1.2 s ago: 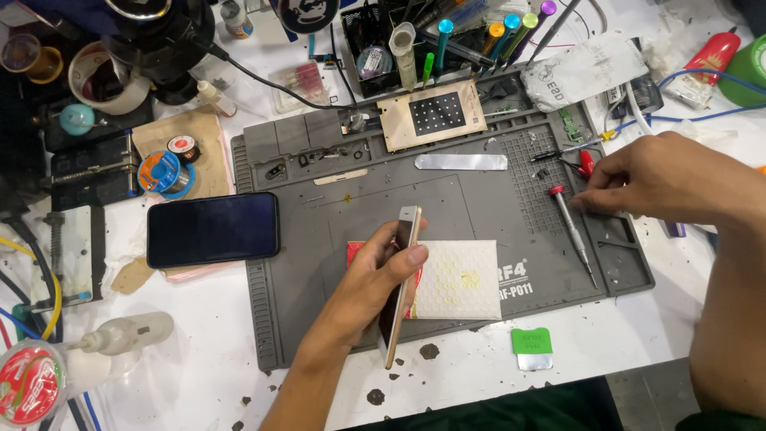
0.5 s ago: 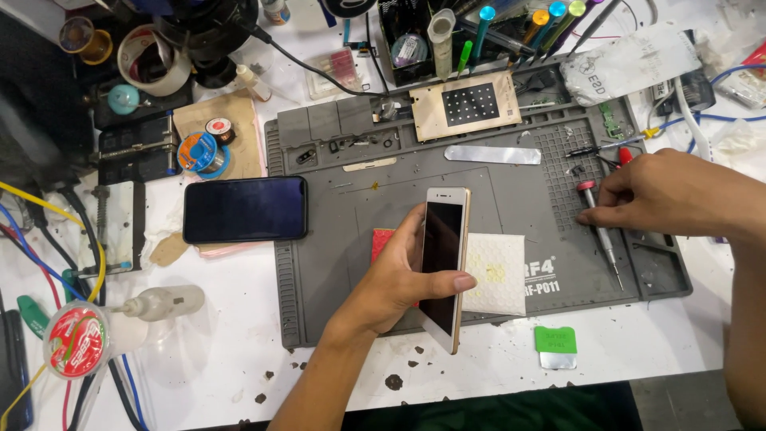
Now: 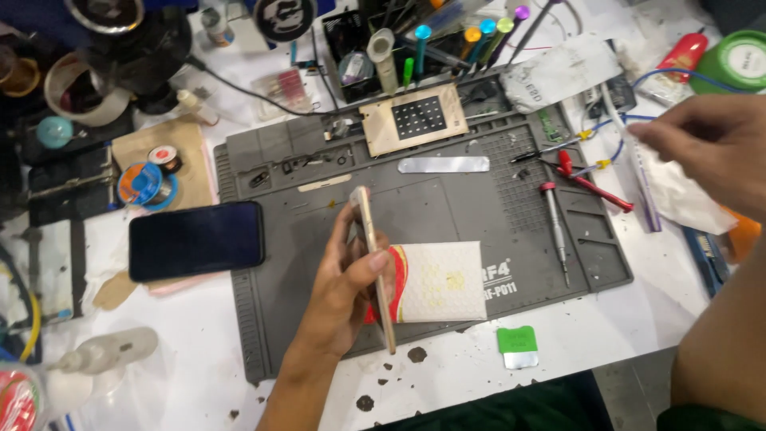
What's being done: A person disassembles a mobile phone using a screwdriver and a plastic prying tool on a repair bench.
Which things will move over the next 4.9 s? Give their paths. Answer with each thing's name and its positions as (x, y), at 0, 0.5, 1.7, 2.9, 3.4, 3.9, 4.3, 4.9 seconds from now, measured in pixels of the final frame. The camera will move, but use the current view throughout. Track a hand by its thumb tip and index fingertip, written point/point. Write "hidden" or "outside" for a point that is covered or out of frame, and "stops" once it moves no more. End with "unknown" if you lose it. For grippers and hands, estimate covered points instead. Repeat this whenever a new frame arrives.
white and gold smartphone: (375, 269) (365, 291) (444, 270) (390, 279) stops
blue tape dispenser with tape roll: hidden hidden outside hidden (465, 302) (760, 372) (746, 305) (765, 279)
left hand: (387, 258)/(371, 198) (387, 259)/(382, 207) outside unknown
right hand: (637, 140)/(659, 152) outside (420, 268)/(423, 255) (351, 330)/(356, 259) (526, 385)/(554, 301) outside/(653, 415) (694, 357)/(752, 306) outside

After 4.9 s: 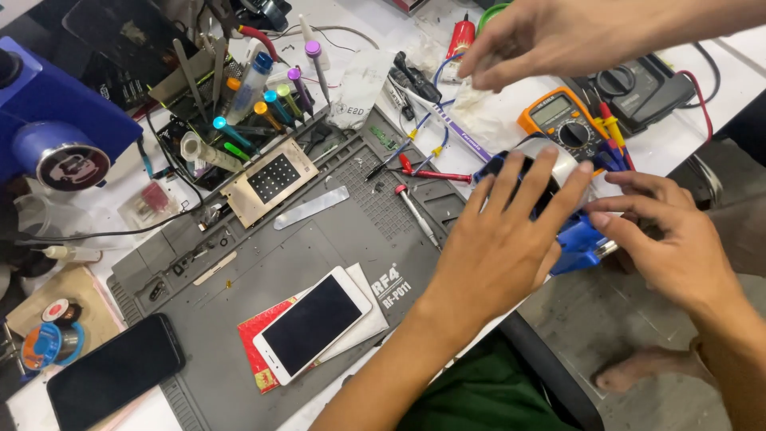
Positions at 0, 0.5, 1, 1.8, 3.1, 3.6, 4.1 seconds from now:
white and gold smartphone: (312, 324) (312, 324) (312, 324) (312, 324) (331, 308) (306, 299) (299, 321)
blue tape dispenser with tape roll: (553, 210) (559, 213) (565, 214) (550, 210) (532, 207) stops
small piece of clear tape: hidden hidden (611, 225) (605, 255) hidden (361, 327) (318, 361)
left hand: (547, 239)/(583, 173) (528, 214)/(565, 148) (557, 233)/(557, 147) (563, 233)/(515, 143) (355, 349)/(312, 274) (322, 324)/(294, 269) (276, 312)/(284, 292)
right hand: (600, 220)/(594, 206) (581, 220)/(576, 229) (635, 231)/(627, 247) (632, 261)/(602, 271) (634, 270)/(618, 282) (372, 329)/(366, 324) (323, 348)/(330, 366)

